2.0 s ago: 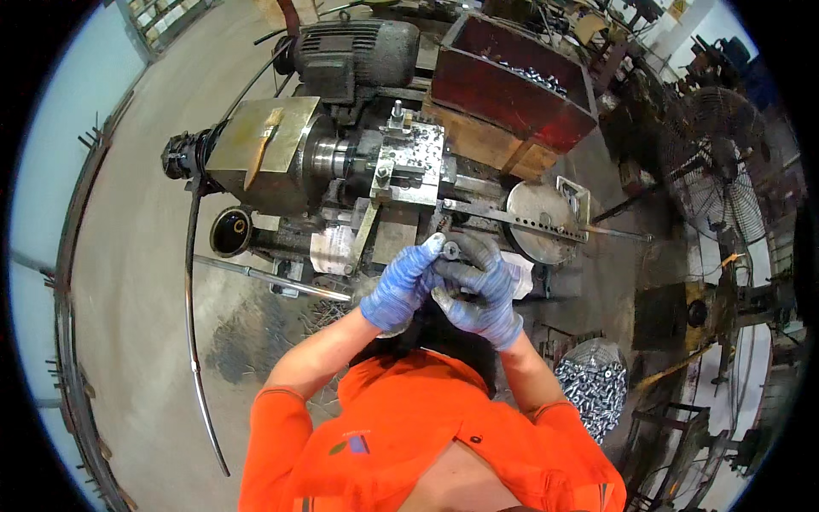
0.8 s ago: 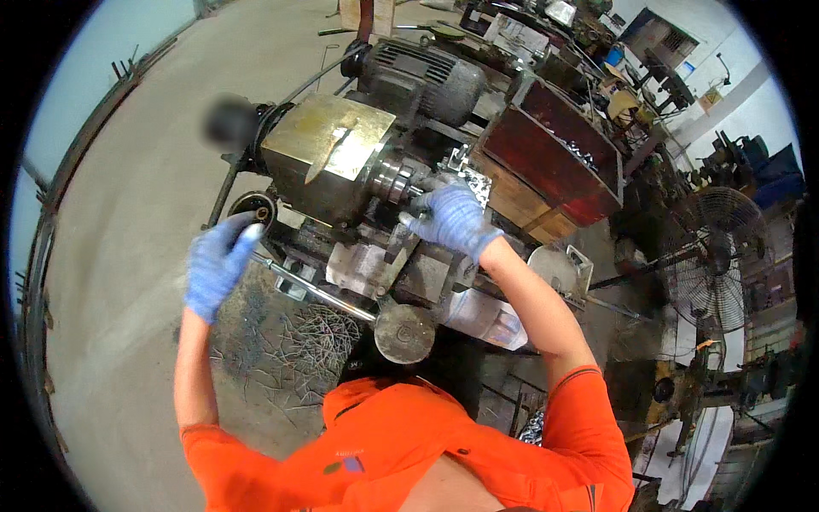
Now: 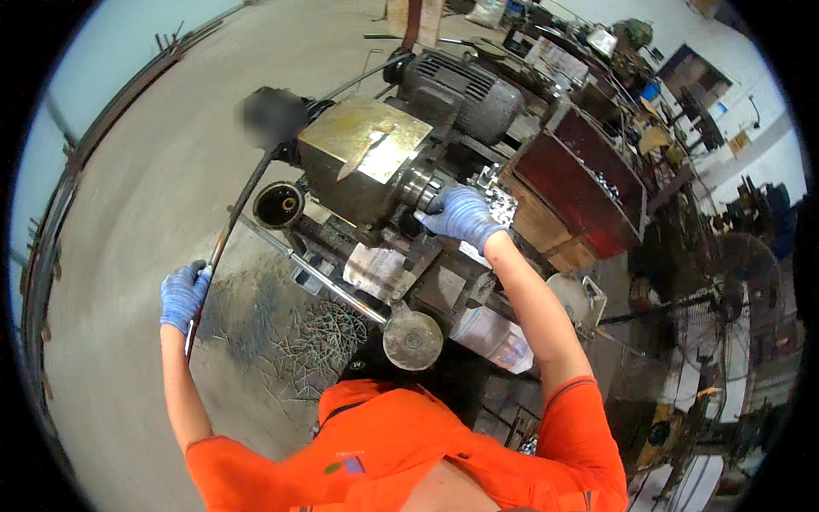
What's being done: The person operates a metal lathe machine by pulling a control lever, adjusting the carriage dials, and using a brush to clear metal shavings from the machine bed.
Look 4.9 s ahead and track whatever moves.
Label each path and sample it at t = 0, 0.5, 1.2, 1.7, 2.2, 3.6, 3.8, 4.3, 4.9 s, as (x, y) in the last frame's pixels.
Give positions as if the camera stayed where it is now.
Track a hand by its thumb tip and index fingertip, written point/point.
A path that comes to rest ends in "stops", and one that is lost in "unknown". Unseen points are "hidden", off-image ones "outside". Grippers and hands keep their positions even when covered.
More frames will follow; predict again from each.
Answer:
long curved clamping lever: (220, 246) (223, 248) (183, 256) stops
steel carriage feed lever with disc: (623, 346) (623, 346) (623, 346) (623, 346) (620, 346) (574, 410) stops
left hand: (208, 271)/(202, 266) (207, 303)/(199, 306) (235, 244)/(232, 238) (292, 271)/(288, 266) (254, 231)/(255, 234) (258, 217)/(259, 221) stops
right hand: (419, 218)/(441, 215) (418, 217)/(441, 215) (465, 221)/(474, 217) (576, 309)/(581, 310) (607, 353)/(622, 341) (570, 463)/(572, 468) (570, 463)/(572, 468) stops

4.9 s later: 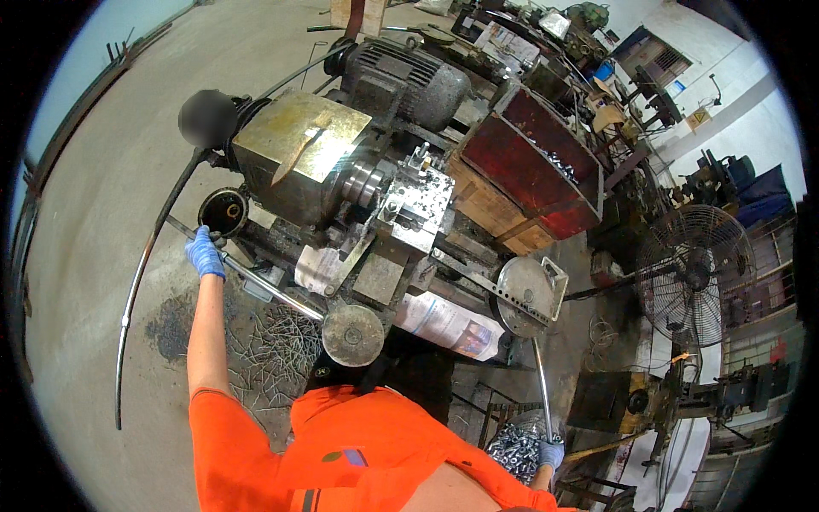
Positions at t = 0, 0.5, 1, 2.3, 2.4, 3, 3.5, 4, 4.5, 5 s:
right hand: (544, 444)/(553, 445) (544, 443)/(550, 448) (542, 445)/(547, 449) (538, 446)/(544, 451) (539, 445)/(544, 451) (534, 447)/(541, 452) (535, 447)/(544, 454) (533, 450)/(541, 456) (532, 452)/(537, 456) (531, 402)/(542, 403)

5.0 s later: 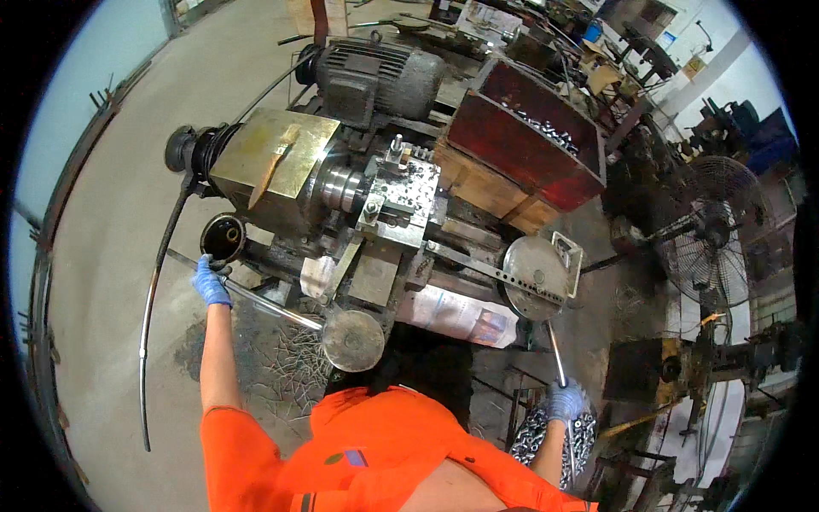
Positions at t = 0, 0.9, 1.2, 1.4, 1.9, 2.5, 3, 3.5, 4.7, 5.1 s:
long curved clamping lever: (150, 301) (150, 301) (150, 301) (150, 301) (150, 301) (156, 291) (183, 272) (187, 263) (185, 213) (189, 218)
steel carriage feed lever with disc: (562, 378) (606, 302) stops
small metal workpiece: (363, 195) (363, 195) (363, 195) (363, 195) (363, 195) hidden hidden (510, 122) hidden hidden
left hand: (205, 254)/(210, 254) (240, 285)/(238, 286) (270, 289)/(257, 289) (284, 295)/(273, 291) (258, 300)/(252, 295) (144, 308)/(150, 321) (188, 303)/(179, 310) (194, 277)/(190, 283) (179, 269)/(179, 273) (185, 270)/(185, 273)
right hand: (558, 382)/(570, 382) (552, 344)/(568, 343) (527, 362)/(534, 363) (517, 364)/(525, 365) (499, 275)/(508, 269) (331, 211)/(353, 198) (332, 204)/(356, 196) (481, 134)/(501, 127) (581, 410)/(585, 420) (563, 415)/(567, 416)

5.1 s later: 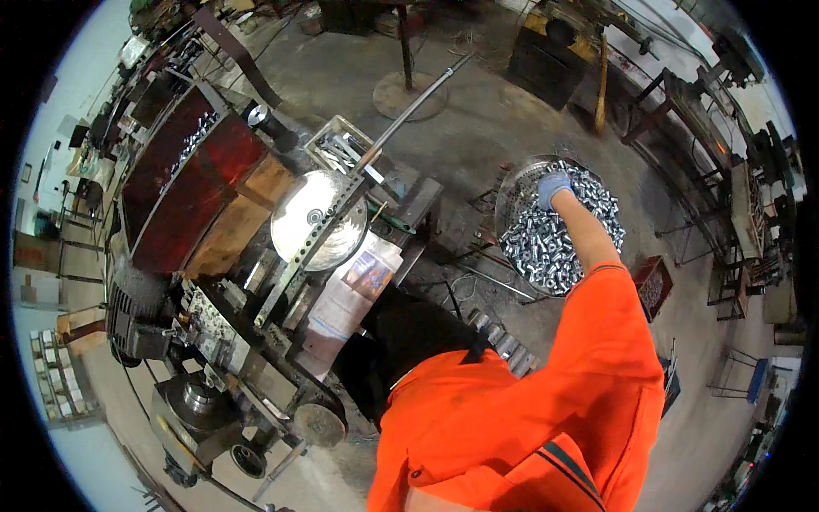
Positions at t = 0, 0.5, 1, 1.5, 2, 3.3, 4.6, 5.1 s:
long curved clamping lever: (228, 490) (232, 493) (265, 508) outside outside (275, 506) outside outside
small metal workpiece: hidden hidden hidden (286, 366) (274, 419) (208, 374) hidden (200, 388)
left hand: (266, 504)/(271, 502) (268, 505)/(276, 503) (275, 504)/(281, 509) (251, 420)/(262, 403) (280, 409)/(291, 398) (304, 511)/outside outside (201, 453)/(184, 457)
right hand: (543, 197)/(547, 191) (532, 194)/(539, 184) (508, 194)/(519, 179) (325, 379)/(306, 366) (305, 434)/(291, 420) (225, 390)/(221, 362) (221, 403)/(219, 370) (285, 365)/(279, 358)

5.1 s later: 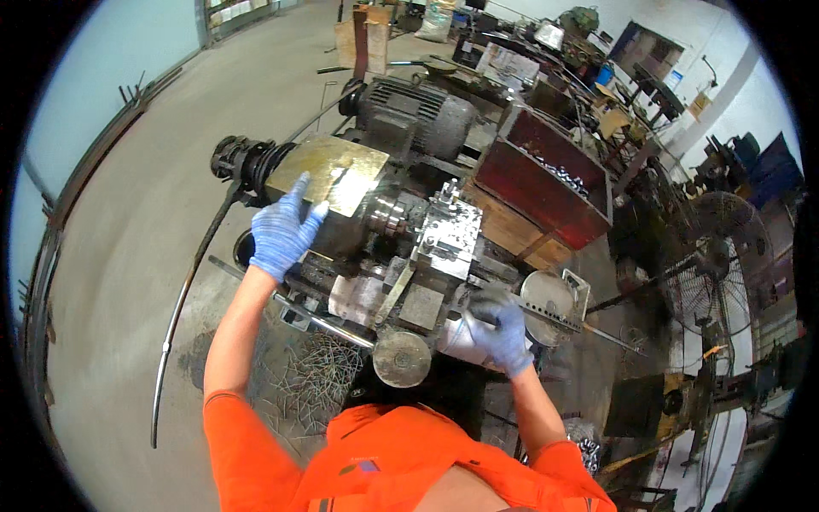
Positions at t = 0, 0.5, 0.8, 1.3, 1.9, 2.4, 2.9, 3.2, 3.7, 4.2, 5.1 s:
steel carriage feed lever with disc: (614, 339) (614, 339) (614, 339) (614, 339) (614, 339) (614, 339) (614, 342) (611, 364) (586, 394) (579, 397) (578, 400)
wooden-handled brush: (331, 183) (404, 231) (395, 238) (337, 189) (396, 245) (343, 187) (349, 195) stops
left hand: (322, 209)/(304, 180) (391, 242)/(386, 233) (392, 243)/(384, 241) (332, 207)/(328, 193) (387, 259)/(388, 248) (326, 214)/(322, 197) (232, 298)/(234, 304) (278, 316)/(273, 316) (275, 309)/(271, 302) (223, 270)/(230, 275) (241, 262)/(246, 266)
right hand: (468, 317)/(475, 311) (494, 371)/(498, 370) (493, 370)/(497, 369) (497, 369)/(500, 367) (501, 369)/(505, 367) (527, 358)/(532, 357) (597, 349)/(612, 334) (592, 358)/(603, 356) (583, 398)/(591, 402) (586, 439)/(593, 444) (581, 455)/(589, 459)

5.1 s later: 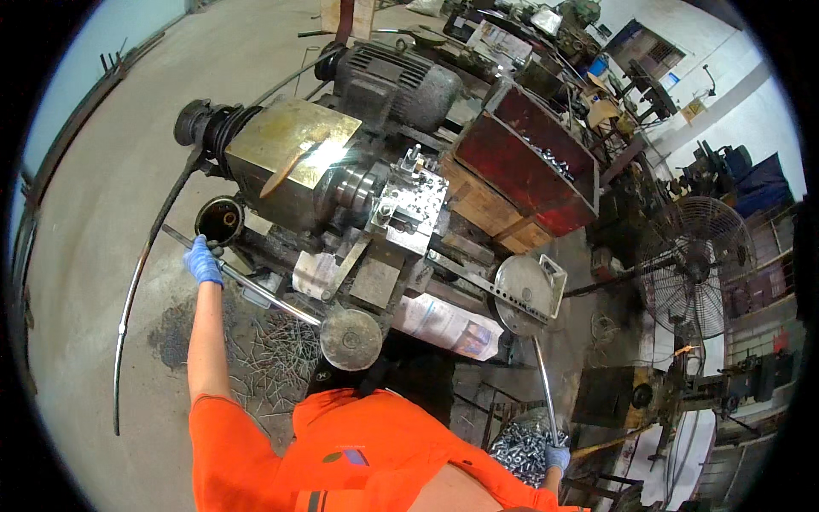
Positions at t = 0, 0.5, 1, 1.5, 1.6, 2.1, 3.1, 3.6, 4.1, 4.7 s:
right hand: (549, 446)/(557, 451) (549, 446)/(555, 452) (545, 447)/(554, 449) (545, 452)/(551, 456) (544, 453)/(551, 457) (544, 455)/(549, 459) (540, 456)/(551, 461) (540, 456)/(548, 463) (538, 457)/(546, 465) (533, 412)/(548, 408)

